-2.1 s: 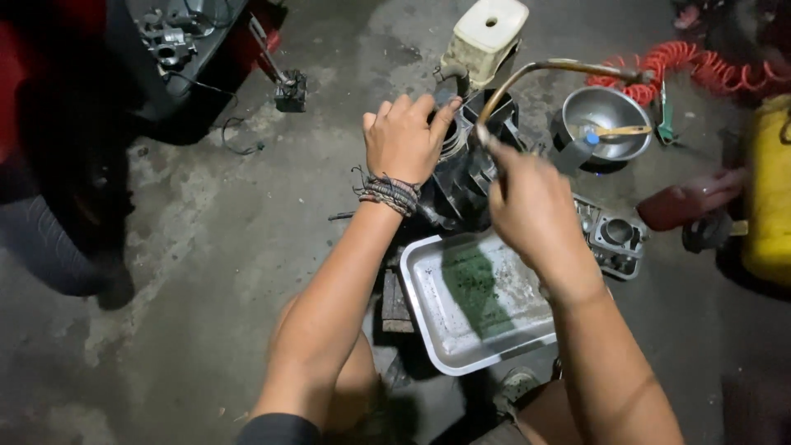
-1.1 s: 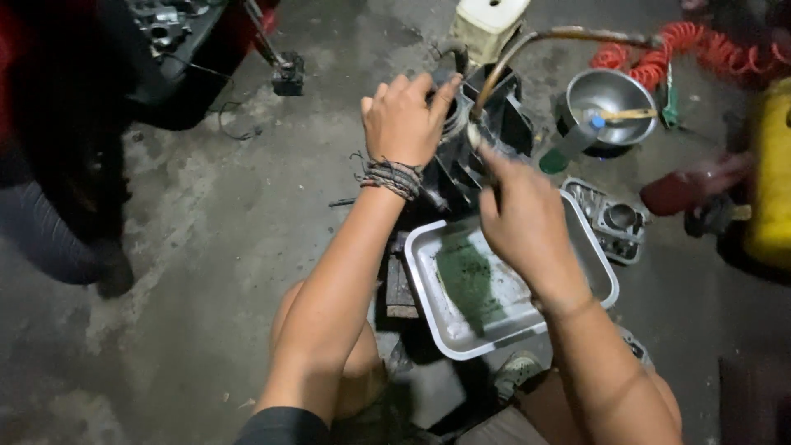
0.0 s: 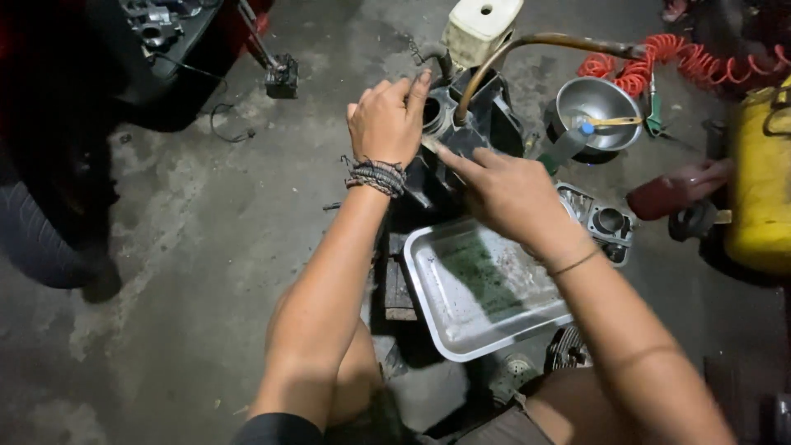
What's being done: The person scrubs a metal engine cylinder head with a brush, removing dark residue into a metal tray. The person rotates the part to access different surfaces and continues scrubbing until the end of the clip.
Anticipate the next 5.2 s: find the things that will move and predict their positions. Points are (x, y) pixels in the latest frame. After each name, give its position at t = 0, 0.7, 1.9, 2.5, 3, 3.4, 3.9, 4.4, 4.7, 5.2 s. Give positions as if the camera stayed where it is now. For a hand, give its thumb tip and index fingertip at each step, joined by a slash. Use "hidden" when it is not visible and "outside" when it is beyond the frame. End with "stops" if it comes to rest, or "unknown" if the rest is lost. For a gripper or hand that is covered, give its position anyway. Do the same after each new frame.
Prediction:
black ribbed engine housing with brown hose: (460, 140) (464, 155) (466, 144) (473, 160) (478, 158) (467, 157) (478, 163) (482, 167) stops
toothbrush: (440, 152) (473, 119) (456, 136) (503, 192) (513, 209) (555, 205) (532, 213) (529, 206) (532, 212) (541, 216)
left hand: (426, 77)/(415, 112) (454, 90)/(433, 117) (449, 97)/(412, 113) (485, 133)/(438, 103) (494, 129)/(447, 107) (474, 131)/(433, 105) (488, 146)/(445, 119) (487, 144)/(445, 121) (490, 149)/(451, 122) (494, 147)/(453, 122)
right hand: (473, 190)/(441, 151) (505, 172)/(477, 118) (475, 194)/(455, 139) (527, 209)/(503, 191) (542, 237)/(514, 212) (581, 224)/(560, 204) (544, 228)/(535, 212) (538, 218)/(542, 210) (538, 221)/(542, 215) (542, 217)/(556, 219)

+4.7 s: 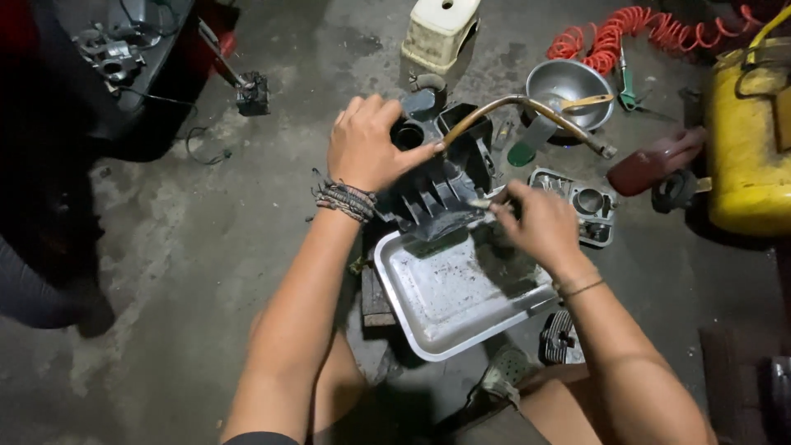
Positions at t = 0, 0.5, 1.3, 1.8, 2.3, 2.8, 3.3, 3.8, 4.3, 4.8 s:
toothbrush: (492, 206) (499, 210) (487, 215) (487, 212) (476, 199) (479, 200) (483, 198) (496, 201) (492, 214) (486, 215)
left hand: (438, 150)/(397, 128) (442, 148)/(400, 128) (447, 147)/(405, 128) (444, 150)/(403, 129) (445, 135)/(404, 120) (454, 137)/(413, 123) (450, 136)/(411, 112) (447, 140)/(408, 122) (434, 140)/(396, 126) (437, 141)/(398, 125)
right hand: (499, 215)/(502, 208) (501, 211)/(514, 211) (484, 220)/(488, 218) (486, 225)/(492, 217) (488, 211)/(500, 208) (497, 214)/(502, 205) (509, 211)/(505, 208) (499, 204)/(503, 204) (493, 217)/(497, 220) (490, 219)/(489, 216)

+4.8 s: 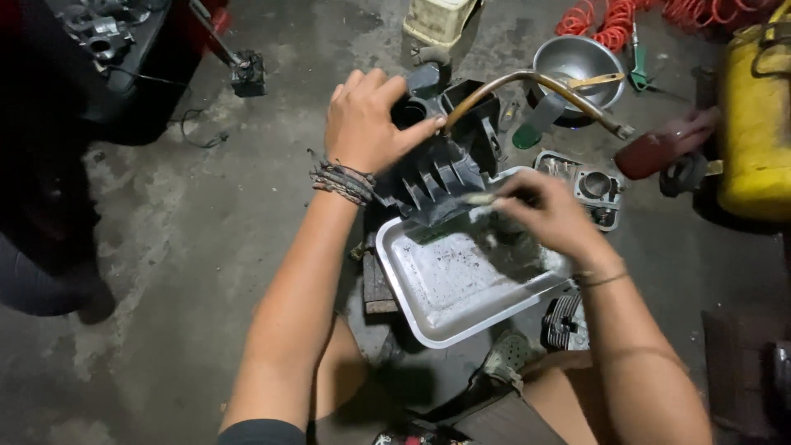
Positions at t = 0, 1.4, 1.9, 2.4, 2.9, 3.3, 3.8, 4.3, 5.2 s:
black ribbed engine housing with brown hose: (435, 156) (415, 128) (419, 121) (382, 133) (384, 156) (385, 159) (383, 153) (384, 149) (385, 146)
toothbrush: (493, 199) (502, 183) (502, 173) (504, 162) (437, 157) (417, 134) (426, 166) (413, 127) (414, 117)
left hand: (442, 120)/(400, 103) (394, 88)/(347, 101) (395, 81)/(346, 99) (313, 96)/(313, 97) (326, 110)/(323, 108) (335, 113)/(326, 112) (329, 109)/(324, 110) (342, 110)/(330, 109) (339, 104)/(331, 109)
right hand: (497, 203)/(495, 200) (510, 188)/(514, 185) (514, 184)/(513, 176) (512, 174)/(513, 162) (451, 177)/(450, 164) (437, 145)/(451, 155) (446, 179)/(445, 169) (443, 125)/(456, 118) (441, 109)/(456, 120)

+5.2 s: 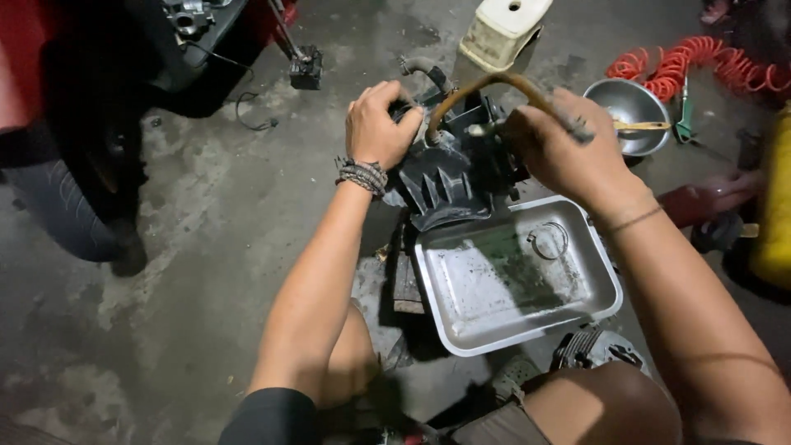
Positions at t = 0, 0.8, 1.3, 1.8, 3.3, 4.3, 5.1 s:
black ribbed engine housing with brown hose: (450, 153) (447, 149) (447, 141) (444, 139) (454, 147) (464, 128) (456, 135)
toothbrush: (488, 130) (471, 140) (480, 132) (460, 137) hidden (430, 160) (432, 200)
left hand: (416, 108)/(405, 112) (413, 101)/(403, 110) (403, 95)/(389, 111) (403, 95)/(392, 109) (425, 101)/(409, 95) (433, 92)/(405, 88) (417, 104)/(393, 110)
right hand: (516, 127)/(528, 139) (492, 174)/(486, 157) (505, 158)/(497, 146) (487, 147)/(484, 151) (520, 160)/(516, 164) (443, 173)/(444, 179) (452, 228)/(442, 196)

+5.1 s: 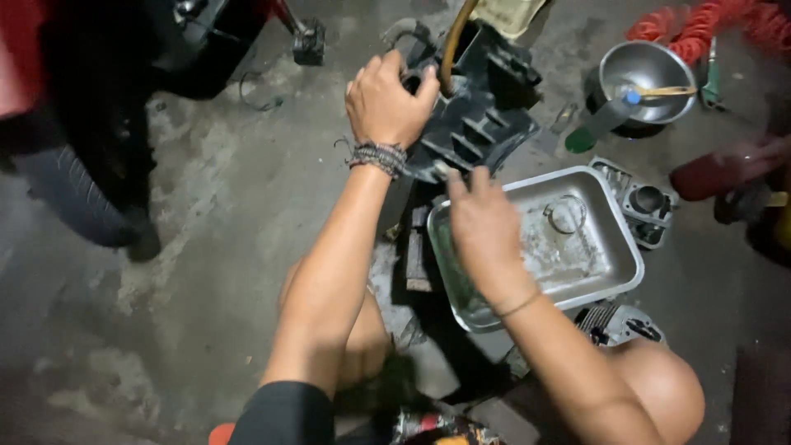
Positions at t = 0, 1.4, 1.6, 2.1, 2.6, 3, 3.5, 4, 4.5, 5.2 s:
black ribbed engine housing with brown hose: (472, 104) (472, 109) (473, 107) (457, 111) (461, 121) (464, 121) (464, 125) (464, 131) (460, 122) (410, 95)
toothbrush: (446, 174) (459, 188) (453, 186) (402, 181) (400, 197) (431, 197) (438, 198) (431, 198) (404, 200) (544, 152)
left hand: (430, 70)/(404, 78) (434, 73)/(409, 79) (427, 71)/(402, 82) (397, 81)/(379, 97) (408, 101)/(385, 109) (407, 108)/(385, 115) (409, 111)/(387, 115) (414, 105)/(389, 115) (407, 109)/(387, 117) (347, 87)/(346, 104)
right hand: (468, 203)/(457, 170) (491, 225)/(464, 184) (475, 227)/(456, 182) (431, 226)/(406, 181) (425, 240)/(402, 204) (455, 231)/(432, 201) (456, 223)/(438, 204) (454, 226)/(432, 197) (431, 227)/(409, 207) (558, 174)/(548, 147)

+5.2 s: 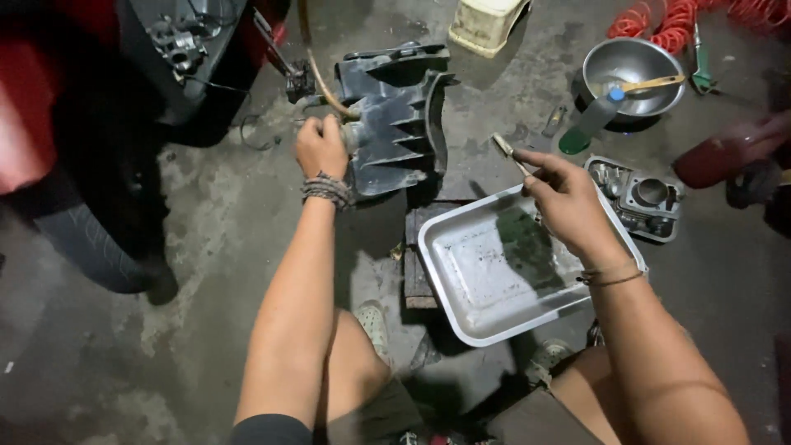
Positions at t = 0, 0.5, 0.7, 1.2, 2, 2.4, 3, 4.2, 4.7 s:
black ribbed engine housing with brown hose: (388, 121) (423, 141) (419, 132) (423, 132) stops
toothbrush: (515, 159) (495, 167) (487, 170) (475, 175) (467, 165) (455, 187) (463, 196) (460, 108) (458, 96)
left hand: (327, 122)/(329, 138) (353, 127)/(353, 143) (352, 123)/(357, 134) (374, 103)/(355, 119) (375, 115)/(363, 127) (381, 116)/(369, 130) (376, 115)/(366, 131) (381, 117)/(369, 133) (385, 118)/(369, 131)
right hand: (531, 179)/(519, 154) (504, 184)/(493, 159) (498, 190)/(487, 163) (482, 211)/(470, 177) (483, 192)/(464, 158) (471, 177)/(449, 148) (486, 221)/(459, 196) (469, 147)/(457, 110) (469, 133)/(457, 98)

